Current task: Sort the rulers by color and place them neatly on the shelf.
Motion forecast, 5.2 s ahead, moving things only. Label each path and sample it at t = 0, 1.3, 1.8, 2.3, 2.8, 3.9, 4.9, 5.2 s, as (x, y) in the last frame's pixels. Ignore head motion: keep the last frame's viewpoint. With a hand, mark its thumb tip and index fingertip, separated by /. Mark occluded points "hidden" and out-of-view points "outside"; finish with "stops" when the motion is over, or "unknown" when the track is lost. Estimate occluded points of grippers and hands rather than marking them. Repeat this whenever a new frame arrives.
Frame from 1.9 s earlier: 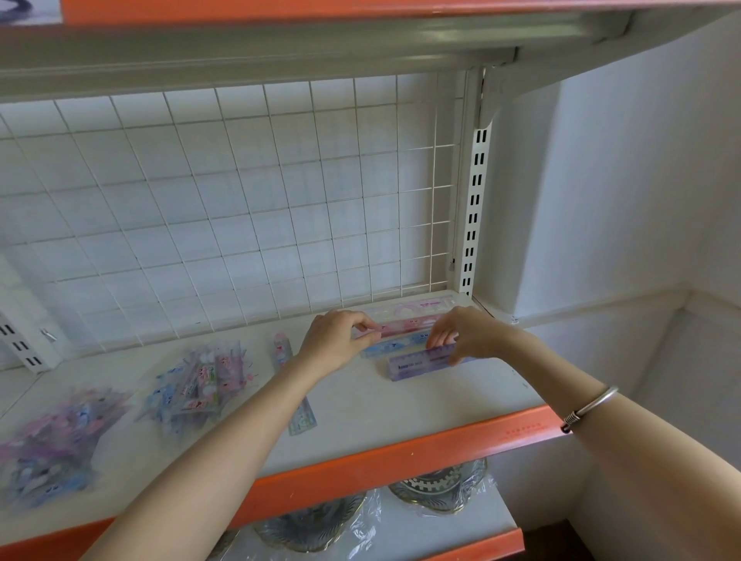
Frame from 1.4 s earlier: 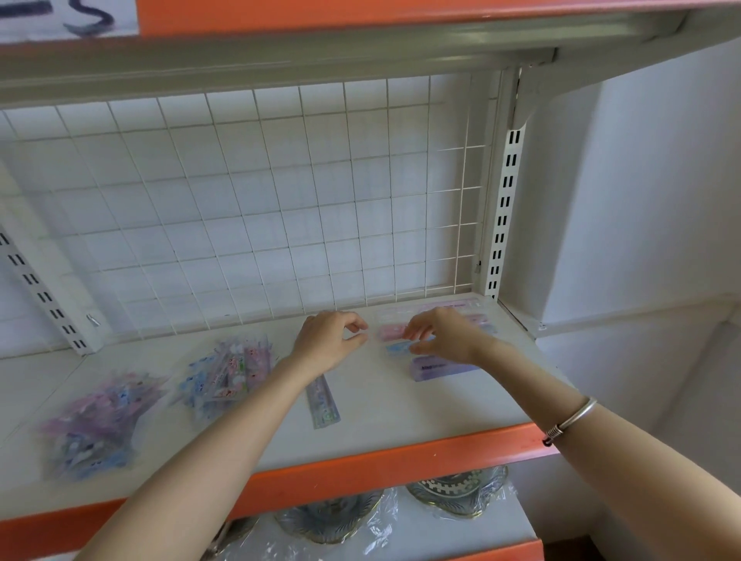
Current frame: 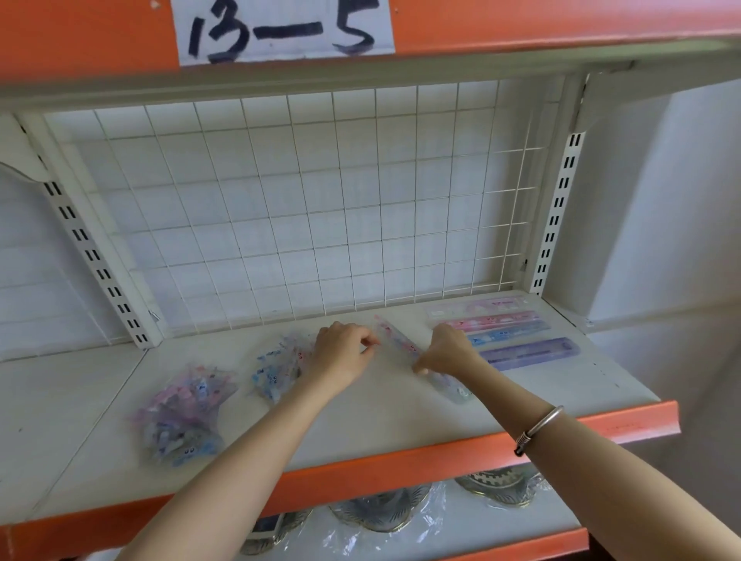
pink patterned ruler: (419, 356) (405, 309) (427, 303) (482, 306) (479, 318) hidden hidden hidden
blue patterned ruler: hidden (383, 332) (396, 324) (414, 312) (433, 310) (450, 297) (490, 337) (486, 338)
clear ruler with green print: hidden (393, 349) (405, 339) (420, 324) (437, 321) (447, 312) (421, 307) (421, 311)
left hand: (374, 340)/(377, 341) (390, 325)/(387, 315) (405, 317)/(397, 312) (406, 303)/(412, 297) (429, 302)/(432, 296) (443, 297)/(446, 293) (415, 294)/(427, 290) (422, 296)/(431, 293)
right hand: (416, 372)/(433, 358) (421, 329)/(413, 308) (430, 316)/(433, 304) (496, 312)/(490, 300) (497, 318)/(488, 312) (457, 311)/(457, 294) (509, 335)/(487, 327) (508, 336)/(485, 330)

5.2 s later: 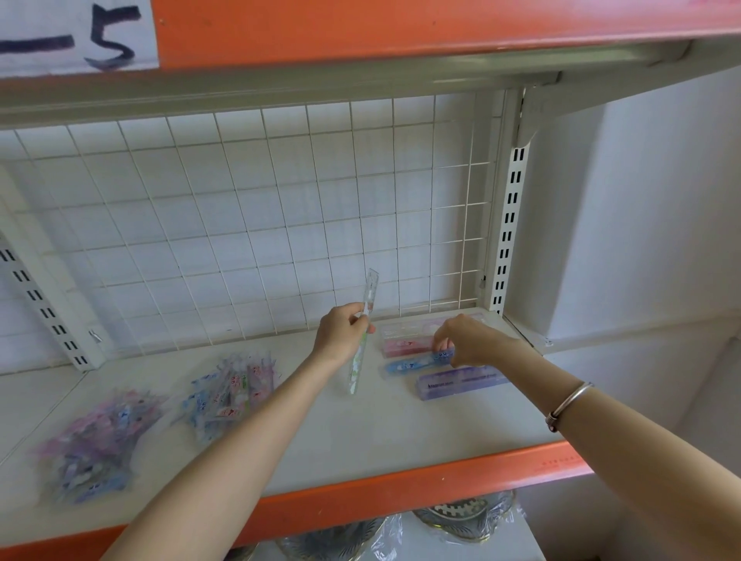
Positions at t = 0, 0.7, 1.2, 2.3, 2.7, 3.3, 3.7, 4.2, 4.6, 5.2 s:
clear ruler with green print: (362, 332) (379, 326) (390, 311) (405, 335) (413, 328) (457, 320) (462, 331) (466, 372) (466, 377) (463, 381)
stack of purple rulers: (469, 379) (469, 379) (469, 379) (469, 379) (469, 379) (477, 377) (480, 386) (484, 407) (482, 407) (478, 411)
left hand: (362, 316)/(374, 313) (375, 312)/(382, 304) (395, 307)/(393, 298) (395, 348)/(388, 326) (397, 347)/(383, 315) (463, 398)/(456, 364) (460, 401)/(462, 373) (462, 421)/(469, 391) (463, 421)/(469, 391) (389, 320)/(396, 314)
right hand: (456, 358)/(434, 351) (400, 333)/(405, 335) (394, 341)/(394, 343) (418, 342)/(411, 320) (441, 330)/(429, 310) (480, 330)/(474, 312) (485, 340)/(479, 322) (473, 384)/(462, 368) (472, 388)/(458, 372) (479, 319)/(470, 317)

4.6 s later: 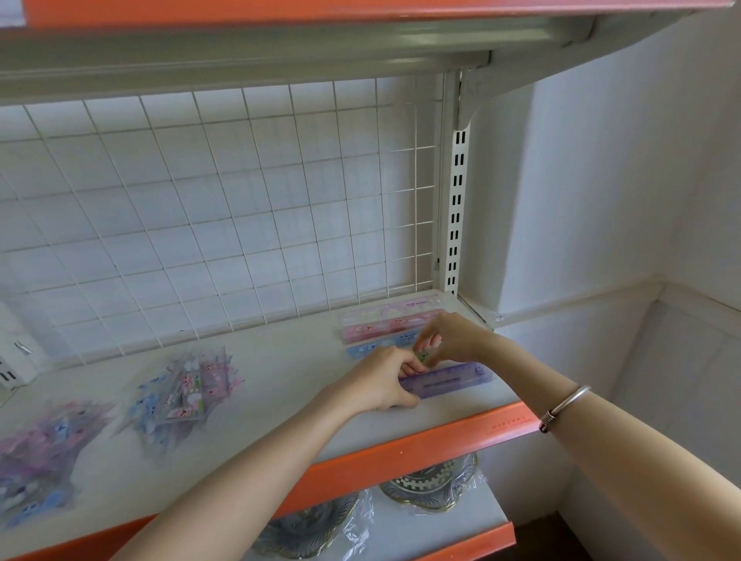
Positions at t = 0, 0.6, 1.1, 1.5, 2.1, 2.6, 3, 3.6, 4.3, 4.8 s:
left hand: (420, 397)/(425, 368) (346, 307)/(353, 300) (336, 324)/(343, 326) (340, 327)/(340, 321) (365, 342)/(366, 327) (368, 354)/(365, 336) (372, 351)/(365, 336) (361, 350)/(356, 331) (348, 342)/(343, 327) (339, 340)/(340, 325)
right hand: (428, 365)/(415, 351) (432, 299)/(424, 298) (435, 298)/(438, 316) (425, 301)/(424, 308) (406, 325)/(402, 317) (416, 338)/(406, 326) (416, 338)/(407, 324) (415, 328)/(403, 323) (425, 317)/(422, 307) (436, 318)/(431, 306)

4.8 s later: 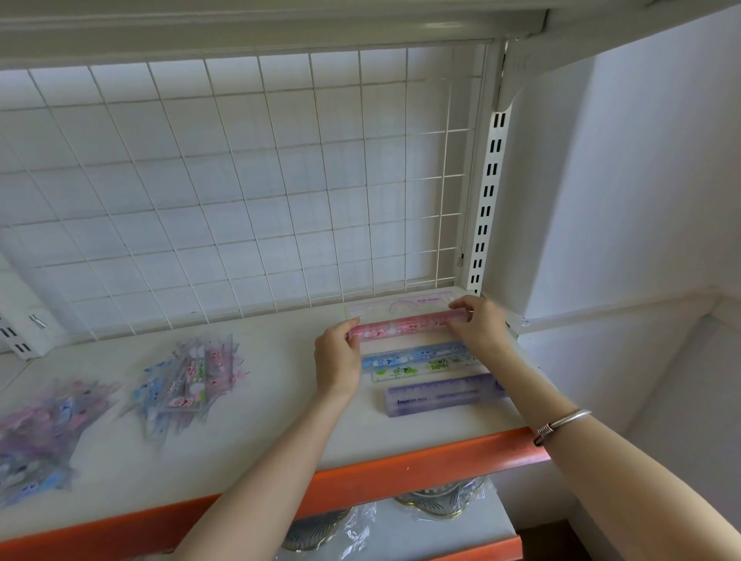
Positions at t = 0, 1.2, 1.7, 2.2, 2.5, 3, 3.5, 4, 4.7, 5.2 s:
stack of pink rulers: (408, 325) (405, 326) (403, 323) (395, 330) (393, 330) (395, 330) (397, 329) (395, 331) (404, 339) (404, 339)
left hand: (350, 336)/(353, 320) (358, 332)/(352, 320) (364, 327)/(347, 307) (371, 344)/(369, 323) (363, 341)/(367, 329) (370, 350)/(360, 316) (340, 352)/(329, 326) (343, 349)/(337, 334) (361, 337)/(357, 331) (390, 371)/(388, 348)
right hand: (456, 319)/(451, 306) (459, 319)/(449, 304) (417, 325)/(406, 311) (409, 331)/(399, 320) (405, 335)/(397, 320) (408, 335)/(395, 321) (405, 334)/(394, 323) (406, 337)/(395, 327) (400, 328)/(396, 321) (435, 361)/(426, 345)

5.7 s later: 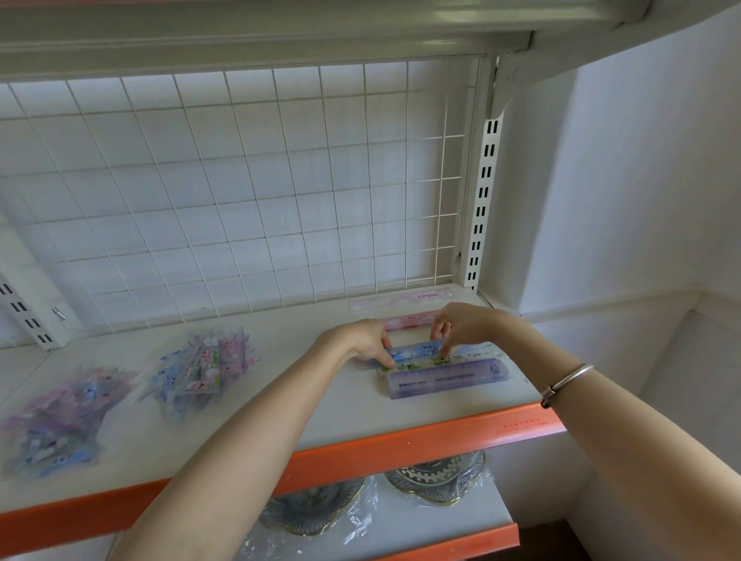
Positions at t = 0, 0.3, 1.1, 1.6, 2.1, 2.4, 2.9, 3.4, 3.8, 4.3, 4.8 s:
stack of blue rulers: (420, 350) (419, 345) (409, 337) (409, 337) (405, 333) (400, 329) (399, 332) (402, 339) (402, 342) (408, 344) (409, 345)
left hand: (396, 364)/(388, 347) (390, 357)/(388, 341) (360, 346)/(361, 340) (365, 351)/(365, 344) (366, 345)/(365, 337) (361, 342)/(356, 334) (365, 345)/(365, 327) (366, 349)/(368, 337) (366, 356)/(357, 331) (342, 350)/(336, 333) (343, 350)/(334, 333)
right hand: (440, 356)/(431, 340) (443, 347)/(433, 335) (451, 331)/(450, 328) (456, 329)/(444, 324) (441, 337)/(430, 320) (434, 331)/(418, 313) (429, 333)/(414, 315) (424, 343)/(410, 326) (420, 346)/(412, 330) (421, 349)/(411, 336) (423, 350)/(410, 338)

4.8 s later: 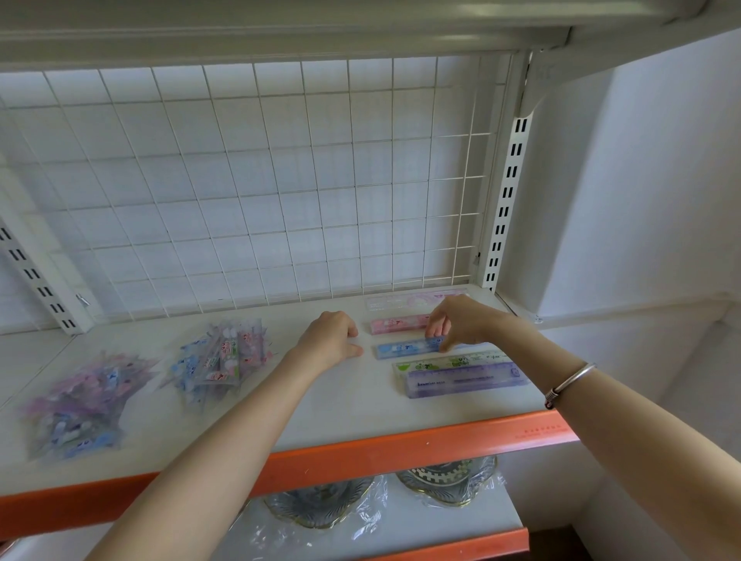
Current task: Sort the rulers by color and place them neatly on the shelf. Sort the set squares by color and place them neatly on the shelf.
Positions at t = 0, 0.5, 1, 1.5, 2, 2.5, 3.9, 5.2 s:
stack of purple rulers: (467, 378) (467, 378) (466, 381) (462, 390) (457, 393) (451, 394) (442, 382) (439, 383)
left hand: (359, 347)/(351, 330) (409, 353)/(412, 347) (438, 396)/(435, 369) (428, 401)/(423, 384) (432, 410)/(424, 382) (428, 413)/(426, 378) (391, 386)/(402, 363) (399, 393)/(400, 375)
right hand: (440, 350)/(428, 337) (440, 347)/(437, 342) (462, 388)/(458, 365) (476, 399)/(464, 372) (477, 403)/(462, 369) (474, 405)/(467, 378) (476, 387)/(453, 378) (471, 385)/(446, 371)

